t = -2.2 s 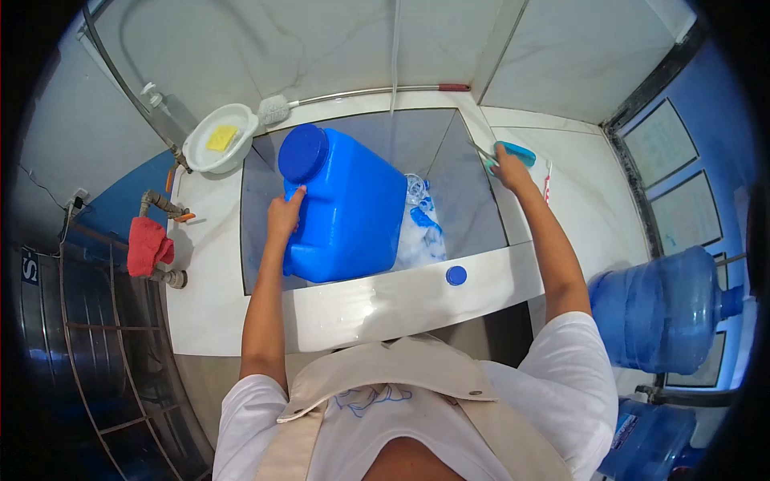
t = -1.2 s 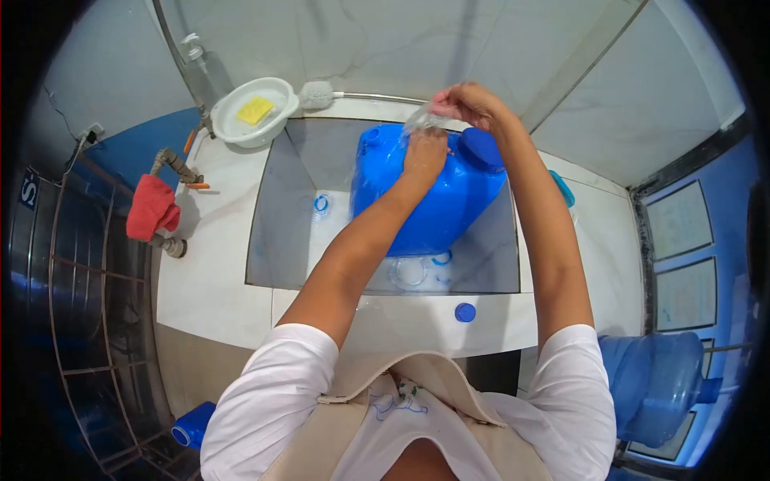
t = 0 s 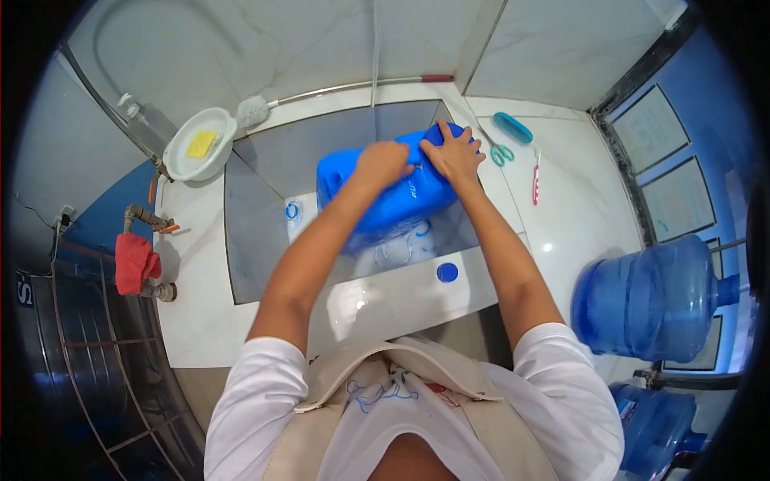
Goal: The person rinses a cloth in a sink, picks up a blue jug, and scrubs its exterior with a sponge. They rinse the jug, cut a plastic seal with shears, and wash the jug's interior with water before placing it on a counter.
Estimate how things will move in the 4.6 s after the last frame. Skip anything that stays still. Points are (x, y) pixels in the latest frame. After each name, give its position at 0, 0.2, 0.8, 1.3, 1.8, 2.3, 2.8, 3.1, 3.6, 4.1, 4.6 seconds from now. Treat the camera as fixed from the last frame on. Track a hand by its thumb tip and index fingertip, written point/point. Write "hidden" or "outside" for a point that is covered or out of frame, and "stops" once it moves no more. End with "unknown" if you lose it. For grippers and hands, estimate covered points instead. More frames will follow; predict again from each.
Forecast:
blue plastic jug: (391, 189) (387, 195) (386, 195) (354, 199) (371, 196) (374, 198) (394, 199) (394, 196) (375, 185) (356, 184) (354, 183)
large blue screw cap: (449, 142) (435, 173) (436, 160) (483, 158) (521, 186) stops
translucent inner lid: hidden hidden hidden (392, 171) (418, 166) (421, 174) (448, 184) (491, 157) (517, 186) stops
left hand: (414, 170)/(403, 158) (393, 169)/(387, 155) (390, 171)/(383, 158) (338, 186)/(328, 176) (363, 176)/(352, 168) (373, 175)/(359, 168) (399, 179)/(389, 170) (397, 164)/(384, 158) (359, 150)/(348, 149) (362, 157)/(348, 160) (355, 159)/(337, 156)
right hand: (427, 145)/(446, 121) (428, 189)/(419, 159) (429, 185)/(422, 141) (509, 140)/(486, 133) (463, 147)/(459, 136) (421, 152)/(414, 145) (455, 166)/(448, 155) (515, 145)/(510, 131) (410, 87)/(406, 91) (333, 126)/(350, 129) (365, 87)/(361, 95)

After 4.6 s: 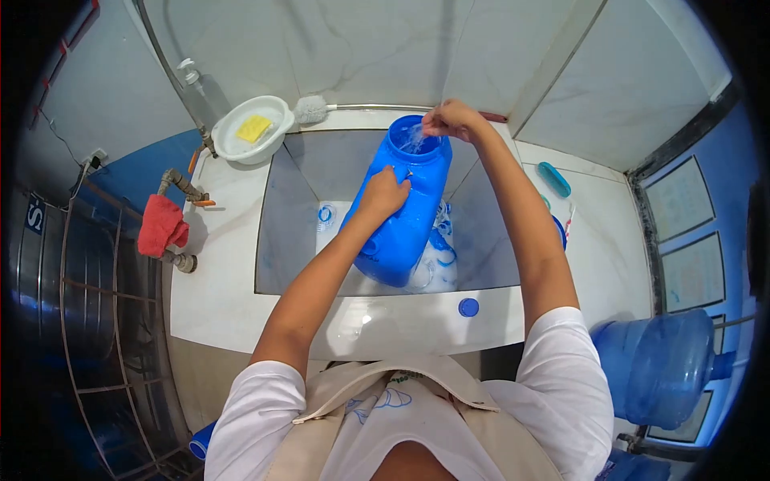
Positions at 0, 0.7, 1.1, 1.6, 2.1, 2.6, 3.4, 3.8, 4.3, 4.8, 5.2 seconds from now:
blue plastic jug: (401, 204) (420, 199) (397, 205) (363, 234) (349, 203) (400, 202) (409, 210) (410, 209) (410, 204) (428, 197) (416, 211)
left hand: (407, 182)/(389, 175) (435, 155)/(422, 143) (392, 187)/(378, 178) (330, 231)/(320, 223) (313, 200)/(302, 192) (397, 182)/(380, 179) (433, 197)/(415, 190) (428, 194)/(411, 183) (399, 176)/(380, 173) (428, 142)/(420, 140) (431, 147)/(425, 146)
right hand: (429, 114)/(425, 121) (430, 104)/(424, 108) (437, 108)/(433, 115) (427, 112)/(425, 117) (432, 105)/(426, 111) (430, 117)/(426, 121) (416, 113)/(421, 118) (408, 123)/(413, 134) (410, 166)/(433, 157) (414, 110)/(409, 112) (421, 105)/(420, 104)

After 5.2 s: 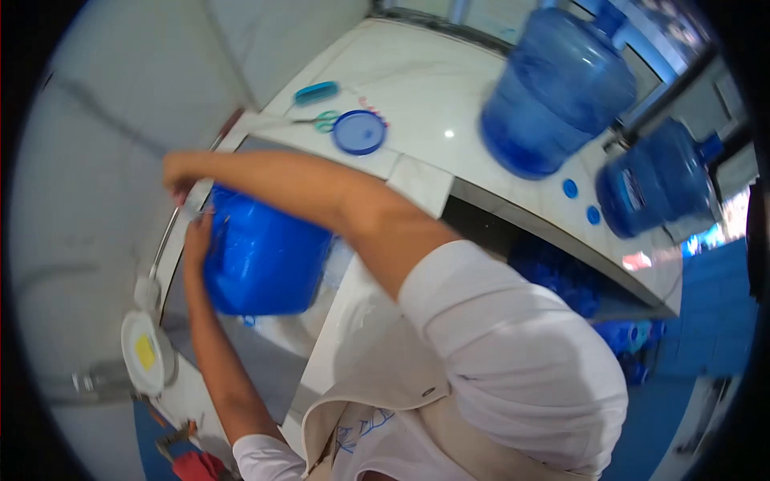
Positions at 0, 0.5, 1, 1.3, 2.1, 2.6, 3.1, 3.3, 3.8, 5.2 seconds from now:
blue plastic jug: (265, 253) (252, 258) (178, 288) (192, 294) (162, 303) (179, 316) (175, 337) (135, 332) (179, 280) (245, 274)
left hand: (213, 210)/(213, 213) (208, 229)/(219, 236) (224, 365)/(233, 358) (232, 401)/(235, 380) (197, 437)/(197, 415) (201, 447)/(200, 425) (206, 459)/(205, 437) (183, 468)/(178, 442) (63, 375)/(66, 353) (226, 264)/(208, 263)
right hand: (175, 199)/(175, 199) (228, 239)/(209, 224) (138, 221)/(120, 206) (115, 194)/(121, 173) (106, 195)/(120, 171) (119, 202)/(130, 178) (109, 220)/(123, 194) (91, 209)/(104, 184) (255, 182)/(241, 187) (203, 224)/(201, 220)

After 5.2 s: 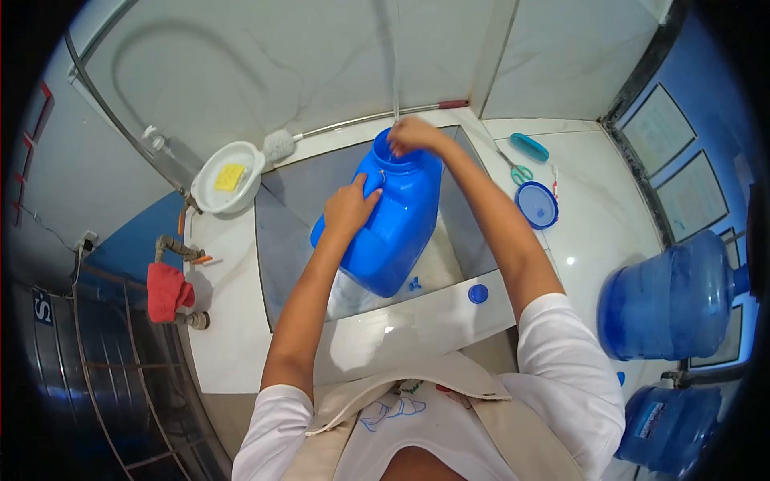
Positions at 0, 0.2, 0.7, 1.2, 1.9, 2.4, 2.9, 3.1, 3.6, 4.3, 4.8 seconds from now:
blue plastic jug: (385, 216) (386, 217) (405, 203) (383, 212) (397, 205) (386, 215) (347, 181) (327, 156) (314, 174) (265, 163) (259, 150)
left hand: (380, 196)/(365, 181) (380, 181)/(365, 172) (413, 152)/(404, 142) (373, 166)/(357, 185) (400, 158)/(385, 153) (377, 173)/(365, 188) (275, 254)/(290, 258) (268, 252)/(287, 240) (213, 277)/(231, 263) (163, 277)/(187, 258) (158, 267)/(180, 249)
right hand: (390, 153)/(389, 148) (389, 126)/(383, 131) (383, 105)/(378, 110) (390, 114)/(387, 121) (380, 111)/(376, 113) (381, 183)/(373, 153) (366, 114)/(354, 83) (370, 52)/(374, 30) (362, 58)/(381, 56) (346, 56)/(373, 58) (342, 43)/(368, 43)

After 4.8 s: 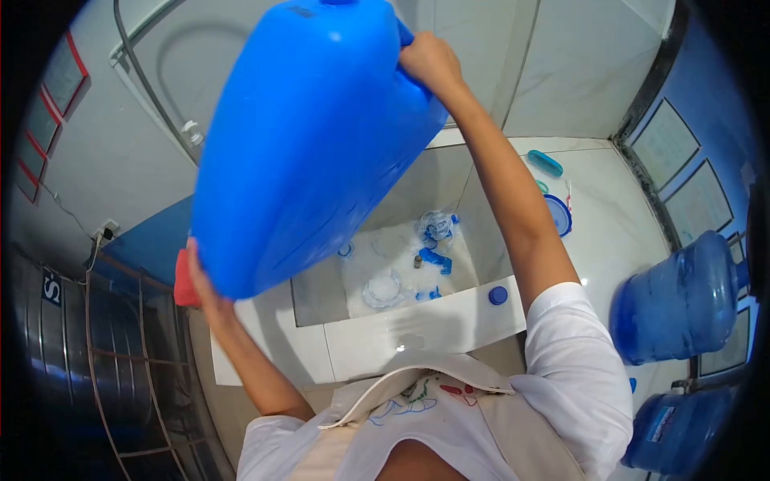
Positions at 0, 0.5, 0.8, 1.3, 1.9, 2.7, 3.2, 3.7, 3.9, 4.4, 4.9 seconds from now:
blue plastic jug: (315, 144) (357, 177) (425, 154) (442, 154) (462, 155) (466, 159) (472, 157) (477, 156) (475, 157) (477, 132) (423, 157)
orange valve lever: (233, 252) (233, 252) (233, 252) (222, 245) (208, 237) (208, 238) (205, 236) (205, 236) (209, 239) (222, 246) (234, 253)
left hand: (201, 243)/(222, 231) (225, 125)/(248, 112) (232, 214)/(228, 212) (214, 228)/(213, 228) (217, 235)/(203, 234) (231, 229)/(201, 235) (228, 227)/(199, 233) (228, 228)/(199, 232) (230, 233)/(201, 235) (195, 205)/(213, 193) (305, 183)/(294, 164)
right hand: (392, 60)/(410, 62) (450, 179)/(434, 173) (435, 206)/(419, 199) unknown

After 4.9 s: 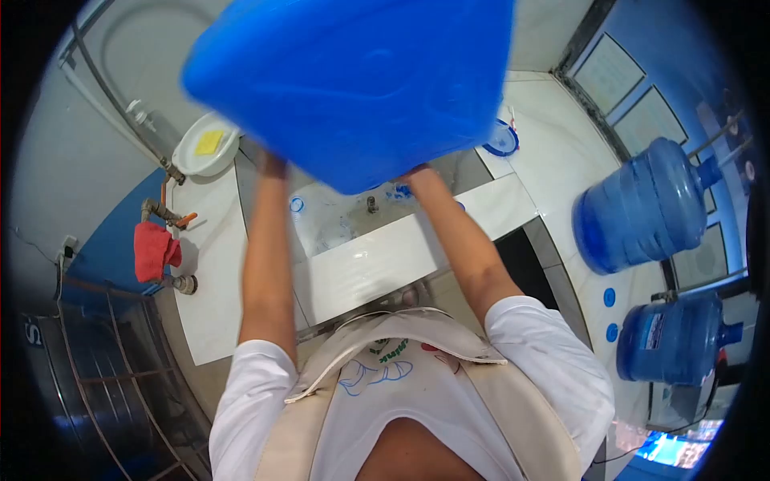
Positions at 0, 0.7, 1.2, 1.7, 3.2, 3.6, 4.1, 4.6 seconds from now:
blue plastic jug: (361, 84) (368, 148) (359, 179) (356, 191) (384, 185) (401, 185) (415, 174) (433, 162)
small blue spout cap: (461, 207) (461, 207) (450, 204) (356, 105) (362, 172) (372, 176) (369, 184) hidden
left hand: (249, 127)/(237, 114) (346, 74)/(338, 45) (343, 181)/(333, 174) (336, 205)/(330, 200) (438, 159)/(434, 156) (438, 161)/(435, 158) (438, 168)/(433, 159) (395, 165)/(376, 171)
right hand: (401, 122)/(384, 119) (429, 109)/(436, 89) (446, 204)/(444, 188) (353, 96)/(352, 97) (355, 171)/(386, 160) (368, 170)/(380, 165) (437, 117)/(439, 118) (510, 126)/(512, 123)

